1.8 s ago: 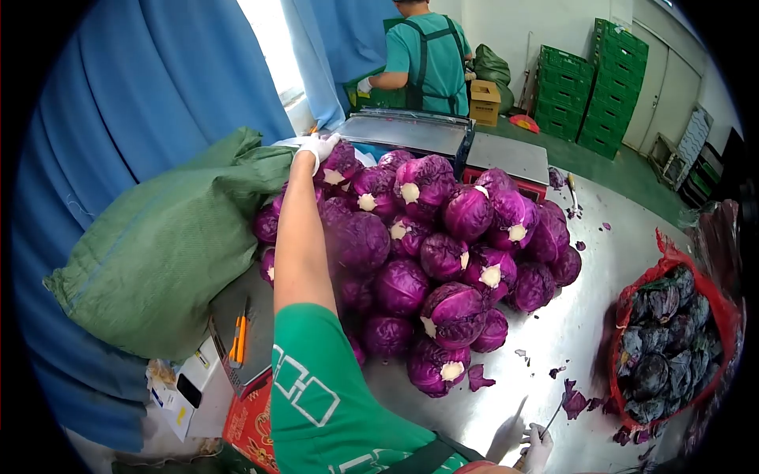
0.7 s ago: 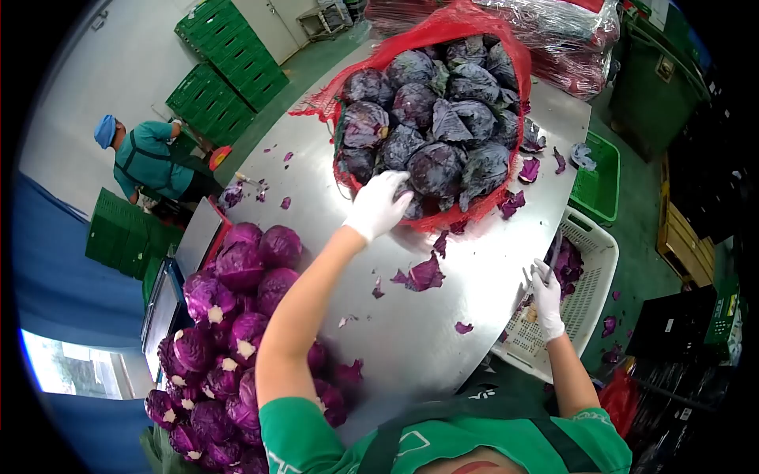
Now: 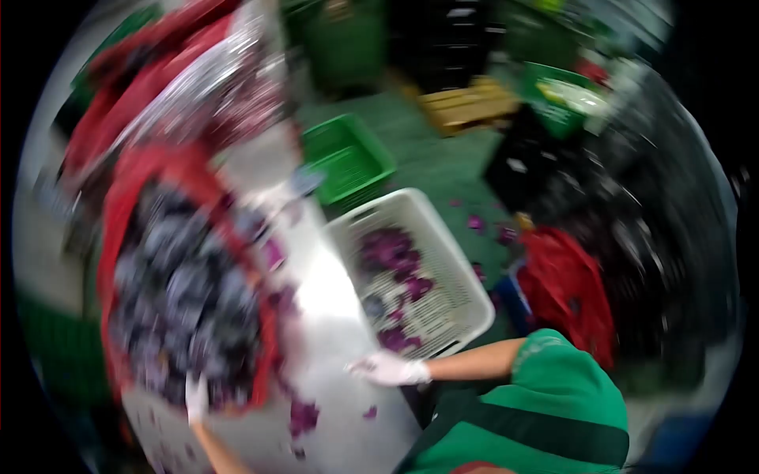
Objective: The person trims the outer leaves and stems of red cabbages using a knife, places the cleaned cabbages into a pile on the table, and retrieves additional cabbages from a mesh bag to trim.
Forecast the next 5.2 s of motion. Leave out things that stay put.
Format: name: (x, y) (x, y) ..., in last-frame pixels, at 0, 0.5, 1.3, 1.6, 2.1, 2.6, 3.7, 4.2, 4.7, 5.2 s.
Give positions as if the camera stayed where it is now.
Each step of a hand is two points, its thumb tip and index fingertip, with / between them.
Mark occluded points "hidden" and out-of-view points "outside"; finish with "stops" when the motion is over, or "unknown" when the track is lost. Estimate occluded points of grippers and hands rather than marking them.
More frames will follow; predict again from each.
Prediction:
knife with wooden handle: (365, 339) (365, 354) (363, 388) (375, 380) hidden hidden (365, 379) (388, 360) (415, 335) (446, 305)
small dark-leaved red cabbage: (237, 401) (255, 404) (295, 442) (335, 433) (350, 416) (353, 405) (352, 403) (344, 426) (345, 427) (416, 344)
large dark-leaved red cabbage: (223, 350) (265, 363) (278, 342) stops
left hand: (200, 371)/(190, 363) (267, 414)/(227, 390) (285, 458)/(277, 441) (309, 449)/(321, 421) (347, 415)/(325, 418) (374, 409)/(321, 400) (374, 404)/(324, 396) (367, 433)/(313, 422) (371, 430)/(318, 420) (421, 346)/(381, 324)
right hand: (356, 372)/(348, 368) (368, 366)/(359, 364) (367, 406)/(357, 403) (379, 398)/(370, 393) (376, 419)/(348, 394) (365, 350)/(360, 347) (385, 390)/(380, 385) (374, 407)/(354, 388) (375, 415)/(349, 398) (440, 320)/(420, 308)

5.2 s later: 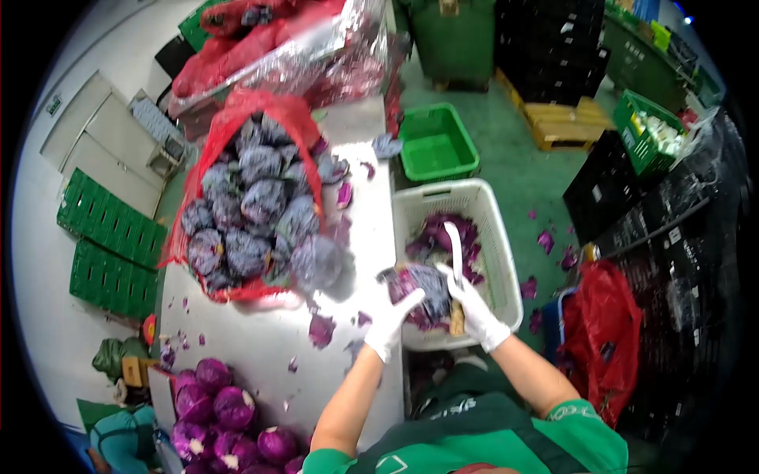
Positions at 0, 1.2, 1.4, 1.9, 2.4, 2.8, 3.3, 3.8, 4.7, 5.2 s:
knife with wooden handle: (457, 270) (451, 271) (451, 270) (456, 275) (377, 241) (380, 277) (395, 299) (388, 304) (386, 275) (397, 270)
large dark-leaved red cabbage: (317, 263) (317, 263) (317, 263) (317, 263) (327, 268) (349, 302) (364, 320) (363, 317) (362, 295) (363, 321)
grey-blue cabbage leaf: (356, 353) (356, 353) (367, 322) (465, 220) stops
left hand: (422, 297)/(399, 271) (379, 395)/(322, 374) (384, 343)/(326, 325) (386, 261)/(375, 252) (337, 274)/(307, 261) (348, 313)/(321, 295) (377, 322)/(334, 307) (378, 320)/(335, 303) (377, 313)/(331, 283) (382, 339)/(326, 319)
right hand: (445, 279)/(435, 267) (441, 276)/(439, 277) (442, 278)/(440, 278) (448, 256)/(444, 256) (369, 256)/(369, 252) (374, 287)/(372, 285) (402, 309)/(399, 300) (403, 313)/(401, 304) (392, 288)/(386, 269) (397, 285)/(397, 278)

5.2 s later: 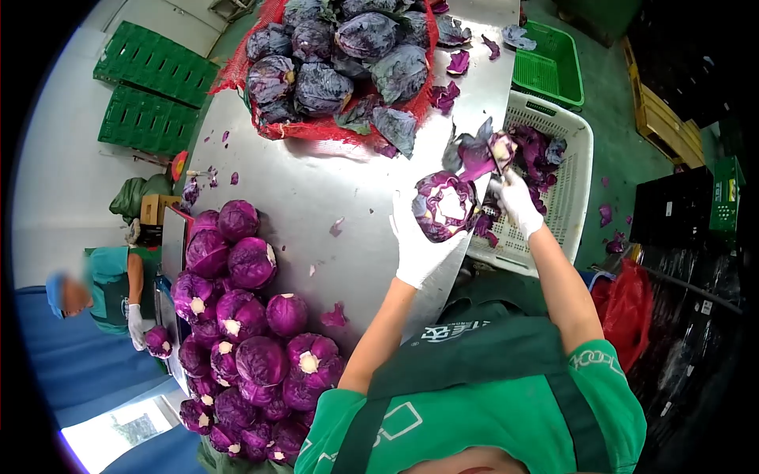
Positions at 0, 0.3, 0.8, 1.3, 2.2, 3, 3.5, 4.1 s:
knife with wooden handle: (496, 166) (537, 147) (497, 162) (450, 182) hidden hidden hidden (454, 182)
left hand: (461, 236)/(407, 189) (458, 230)/(392, 201) (463, 229)/(421, 176) (466, 224)/(422, 167) (456, 240)/(414, 186) (463, 231)/(411, 186) (466, 232)/(415, 185) (445, 234)/(400, 186)
right hand: (490, 182)/(492, 174) (522, 146)/(526, 155) (495, 182)/(491, 173) (474, 208)/(467, 179) (466, 191)/(462, 164) (478, 192)/(474, 164) (456, 189)/(457, 169) (454, 193)/(453, 180)

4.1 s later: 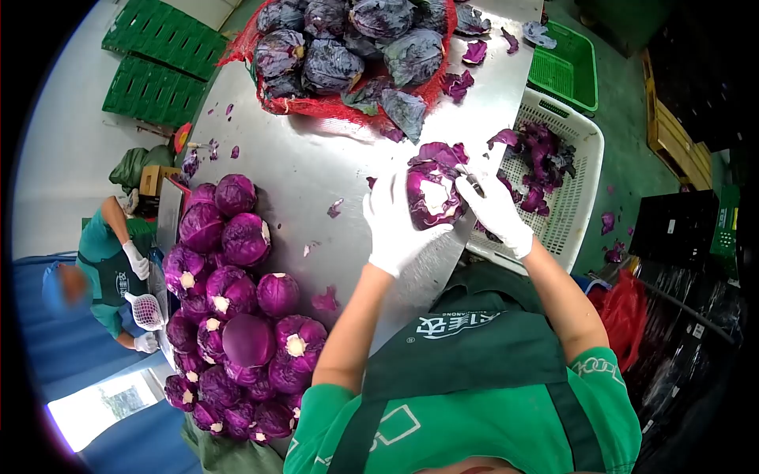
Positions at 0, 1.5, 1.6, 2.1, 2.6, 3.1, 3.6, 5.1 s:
knife with wooden handle: (460, 173) (443, 183) (456, 180) (444, 182) (451, 179) (458, 187) (448, 171) (431, 172)
large dark-leaved red cabbage: (433, 196) (438, 210) (436, 209) (440, 207) (444, 208) (444, 213) (440, 214) (430, 206)
left hand: (447, 225)/(404, 171) (441, 244)/(423, 181) (441, 242)/(421, 177) (445, 242)/(427, 177) (443, 244)/(434, 178) (442, 244)/(441, 185) (432, 245)/(436, 191) (439, 237)/(408, 174)
right hand: (460, 184)/(460, 171) (467, 202)/(466, 181) (461, 203)/(471, 189) (462, 207)/(476, 195) (473, 197)/(474, 189) (471, 214)/(463, 193) (454, 189)/(451, 171) (453, 196)/(446, 177)

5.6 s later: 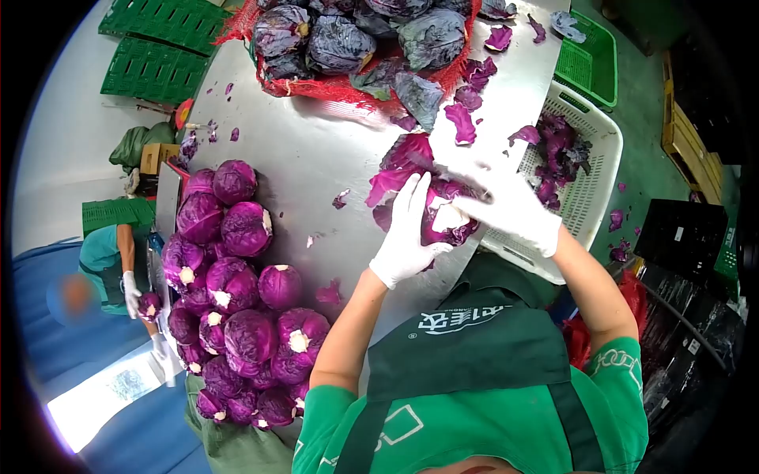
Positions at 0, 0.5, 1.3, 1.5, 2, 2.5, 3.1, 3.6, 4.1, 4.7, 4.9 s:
knife with wooden handle: (457, 178) (447, 168) (467, 168) (442, 156) (481, 187) (447, 206) (494, 166) (493, 137) (439, 191) (448, 169) (440, 155)
large dark-leaved red cabbage: (448, 211) (456, 217) (455, 212) (454, 213) (431, 215) (439, 208) (442, 208) (424, 209) (436, 210) stops
left hand: (450, 249)/(420, 178) (444, 250)/(441, 180) (451, 248)/(434, 176) (446, 251)/(432, 176) (439, 246)/(397, 187) (458, 236)/(422, 188) (467, 230)/(410, 184) (446, 232)/(387, 188) (455, 236)/(407, 179) (453, 233)/(415, 181) (453, 233)/(414, 180)
right hand: (458, 205)/(453, 163) (463, 180)/(460, 164) (472, 184)/(465, 162) (462, 174)/(461, 158) (487, 208)/(484, 191) (462, 229)/(474, 191) (499, 169)/(500, 151) (490, 150)/(500, 147) (456, 214)/(459, 178) (450, 190)/(452, 168) (455, 166)/(460, 160)

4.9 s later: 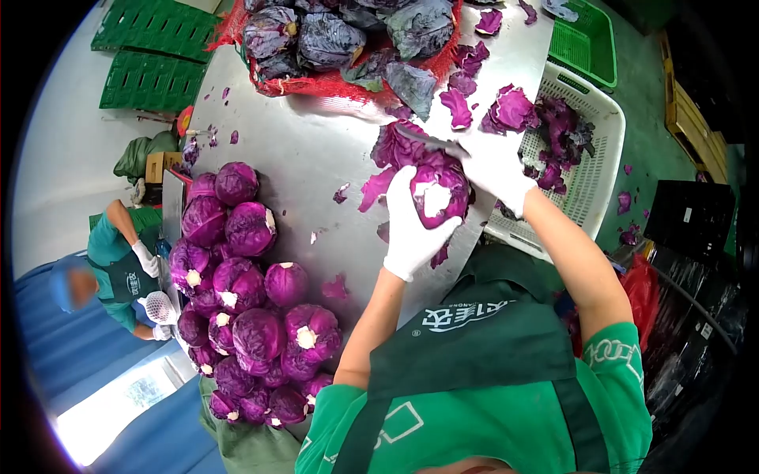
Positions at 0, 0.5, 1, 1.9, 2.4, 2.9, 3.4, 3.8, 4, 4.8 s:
knife with wooden handle: (436, 142) (444, 155) (448, 149) (436, 158) (428, 164) (462, 127) (455, 161) (492, 137) (418, 160) (447, 142)
large dark-leaved red cabbage: (438, 193) (435, 196) (431, 183) (434, 187) (437, 201) (434, 208) (418, 201) (422, 205) (435, 214) (430, 221)
left hand: (453, 220)/(410, 168) (439, 229)/(413, 165) (449, 206)/(398, 160) (450, 213)/(400, 166) (443, 228)/(411, 166) (433, 238)/(416, 184) (431, 228)/(399, 176) (431, 236)/(404, 181) (441, 238)/(419, 172) (436, 248)/(430, 196)
right hand: (451, 152)/(457, 146) (448, 190)/(434, 145) (467, 158)/(467, 154) (463, 164)/(458, 141) (437, 194)/(445, 142) (466, 148)/(462, 124) (469, 194)/(471, 166) (490, 170)/(493, 137) (423, 191)/(435, 176) (446, 156)/(457, 146)

